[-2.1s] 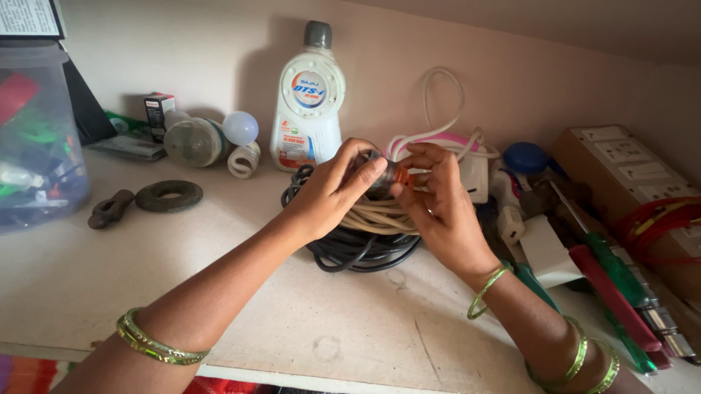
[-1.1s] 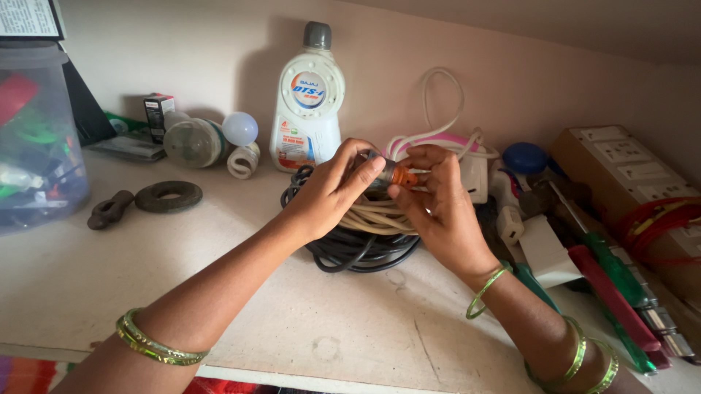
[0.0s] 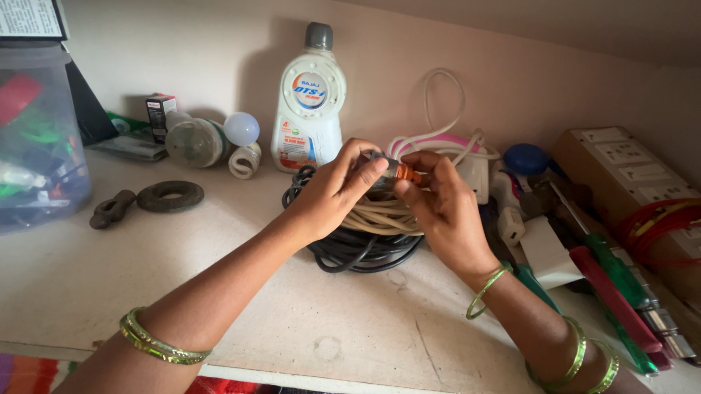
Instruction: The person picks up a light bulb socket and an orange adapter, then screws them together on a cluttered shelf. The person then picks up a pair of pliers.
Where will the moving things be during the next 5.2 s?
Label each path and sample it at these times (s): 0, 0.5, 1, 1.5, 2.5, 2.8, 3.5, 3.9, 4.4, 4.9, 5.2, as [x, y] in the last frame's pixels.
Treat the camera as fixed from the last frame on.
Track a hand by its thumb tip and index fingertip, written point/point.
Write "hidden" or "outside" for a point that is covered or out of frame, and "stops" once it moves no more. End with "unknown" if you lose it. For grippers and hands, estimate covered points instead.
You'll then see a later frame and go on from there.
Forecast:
translucent gray bulb socket: [379, 165] [379, 170] [369, 157] [374, 175] [374, 178] [365, 168] [369, 164] [376, 167] stops
orange adapter: [407, 173] [406, 173] [412, 162] [417, 165] [416, 172] [398, 196] [398, 193] [406, 187] hidden hidden hidden
left hand: [380, 165]/[377, 157] [378, 160]/[377, 159] [360, 152]/[367, 146] [369, 192]/[373, 155] [377, 199]/[376, 157] [362, 190]/[365, 147] [363, 185]/[372, 139] [364, 188]/[372, 144] [365, 187]/[375, 144] [366, 188]/[375, 146] [364, 189]/[376, 149]
right hand: [401, 187]/[406, 164] [398, 191]/[406, 158] [416, 176]/[416, 149] [436, 174]/[421, 147] [408, 187]/[412, 159] [400, 211]/[387, 173] [397, 210]/[379, 162] [391, 205]/[386, 156] [413, 196]/[386, 162] [413, 206]/[384, 167] [421, 206]/[380, 180]

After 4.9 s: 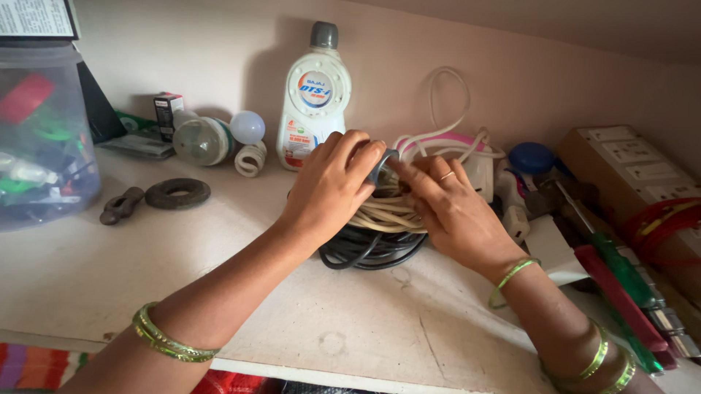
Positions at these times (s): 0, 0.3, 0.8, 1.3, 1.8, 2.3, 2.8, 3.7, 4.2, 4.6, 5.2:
translucent gray bulb socket: [382, 166] [384, 167] [381, 164] [380, 157] [380, 160] [386, 171] [376, 164] [373, 167] [384, 174] [367, 171] [374, 176]
orange adapter: hidden hidden hidden [430, 167] [431, 166] [430, 171] [422, 170] [418, 162] [413, 171] [417, 163] [407, 171]
left hand: [372, 187]/[380, 145] [369, 188]/[381, 148] [369, 185]/[376, 145] [389, 179]/[371, 138] [385, 182]/[371, 145] [386, 192]/[375, 156] [382, 182]/[364, 150] [379, 186]/[365, 158] [390, 199]/[394, 153] [387, 188]/[377, 152] [394, 186]/[394, 153]
right hand: [418, 205]/[389, 166] [426, 205]/[385, 178] [429, 199]/[385, 170] [421, 180]/[418, 153] [441, 165]/[430, 139] [416, 184]/[433, 146] [410, 190]/[418, 159] [424, 175]/[424, 150] [412, 188]/[424, 163] [427, 171]/[431, 156] [433, 166]/[414, 162]

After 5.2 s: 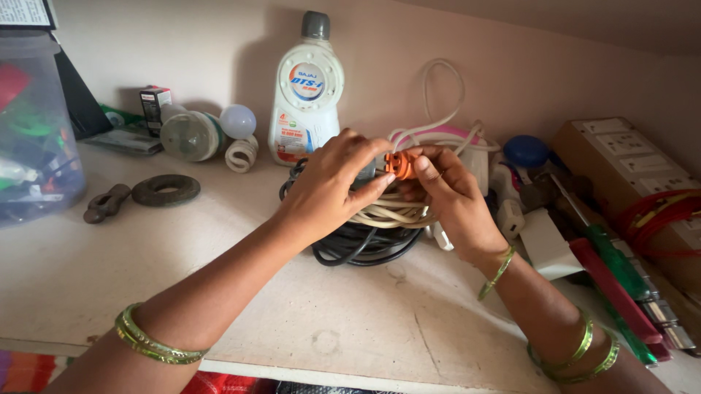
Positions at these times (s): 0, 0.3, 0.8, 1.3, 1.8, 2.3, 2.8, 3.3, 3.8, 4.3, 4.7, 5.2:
translucent gray bulb socket: [367, 171] [368, 166] [360, 162] [360, 160] [369, 165] [379, 180] [356, 162] [350, 153] [358, 151] [370, 165] [376, 168] [380, 170]
orange adapter: [401, 165] [402, 170] [400, 168] [399, 172] [410, 156] [410, 154] [429, 147] [416, 154] [419, 154] [408, 158] [400, 166] [393, 166]
left hand: [388, 181]/[387, 147] [393, 183]/[389, 154] [375, 179]/[376, 160] [376, 182]/[377, 158] [384, 181]/[379, 157] [387, 188]/[384, 160] [378, 178]/[372, 151] [374, 150]/[353, 146] [372, 164]/[356, 136] [374, 187]/[372, 142] [384, 192]/[389, 146] [385, 195]/[394, 148]
right hand: [427, 159]/[408, 156] [428, 158]/[404, 162] [400, 186]/[410, 155] [401, 188]/[410, 158] [409, 174]/[418, 142] [421, 163]/[416, 133] [438, 152]/[427, 141] [419, 162]/[417, 145] [415, 167]/[423, 145] [411, 174]/[417, 142] [399, 185]/[408, 156] [404, 181]/[405, 163]

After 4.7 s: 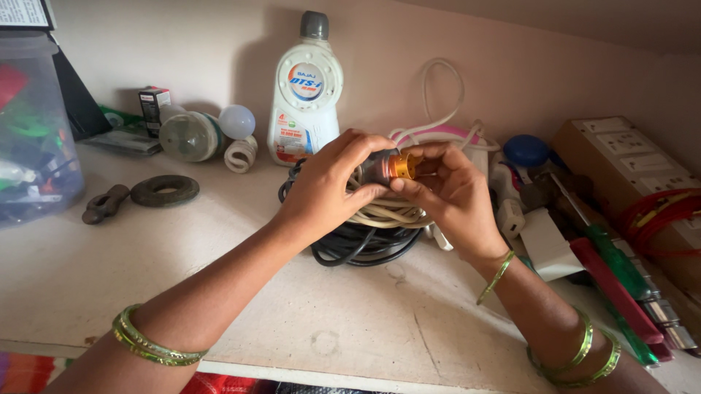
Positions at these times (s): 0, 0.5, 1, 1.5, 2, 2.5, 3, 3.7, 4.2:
translucent gray bulb socket: [376, 167] [380, 170] [387, 165] [385, 161] [387, 167] [389, 166] [387, 163] [382, 166] [362, 144]
orange adapter: [400, 166] [393, 166] [393, 162] [398, 162] [394, 166] [389, 165] [391, 162] [391, 164] [425, 161]
left hand: [384, 191]/[388, 146] [385, 195]/[394, 148] [389, 191]/[388, 144] [384, 181]/[384, 140] [381, 181]/[388, 148] [381, 180]/[389, 147] [381, 179]/[385, 143] [391, 189]/[381, 147] [379, 162]/[358, 144]
right hand: [399, 185]/[408, 156] [404, 181]/[405, 163] [410, 176]/[408, 163] [413, 176]/[415, 157] [409, 183]/[409, 171] [418, 167]/[408, 158] [417, 167]/[409, 164] [409, 173]/[404, 157] [447, 153]/[430, 143]

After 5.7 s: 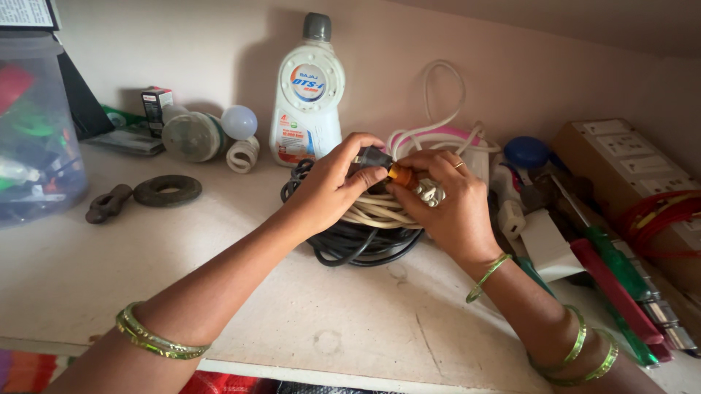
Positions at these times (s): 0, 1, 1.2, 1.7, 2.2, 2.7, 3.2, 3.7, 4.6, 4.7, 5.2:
right hand: [395, 188]/[405, 162] [400, 184]/[405, 151] [402, 180]/[410, 156] [406, 172]/[408, 163] [400, 182]/[405, 158] [403, 172]/[409, 179] [406, 180]/[406, 173] [408, 181]/[408, 173] [409, 183]/[406, 151] [411, 182]/[407, 152] [411, 174]/[413, 173]

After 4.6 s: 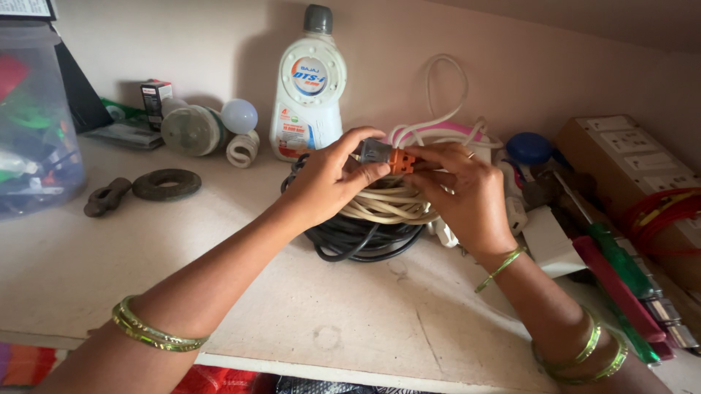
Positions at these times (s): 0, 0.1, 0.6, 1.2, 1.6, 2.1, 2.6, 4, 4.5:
right hand: [413, 180]/[410, 147] [414, 179]/[411, 148] [415, 171]/[417, 170] [411, 174]/[414, 152] [411, 174]/[414, 157] [419, 162]/[429, 158] [410, 177]/[411, 150] [413, 171]/[416, 168] [414, 169]/[418, 154]

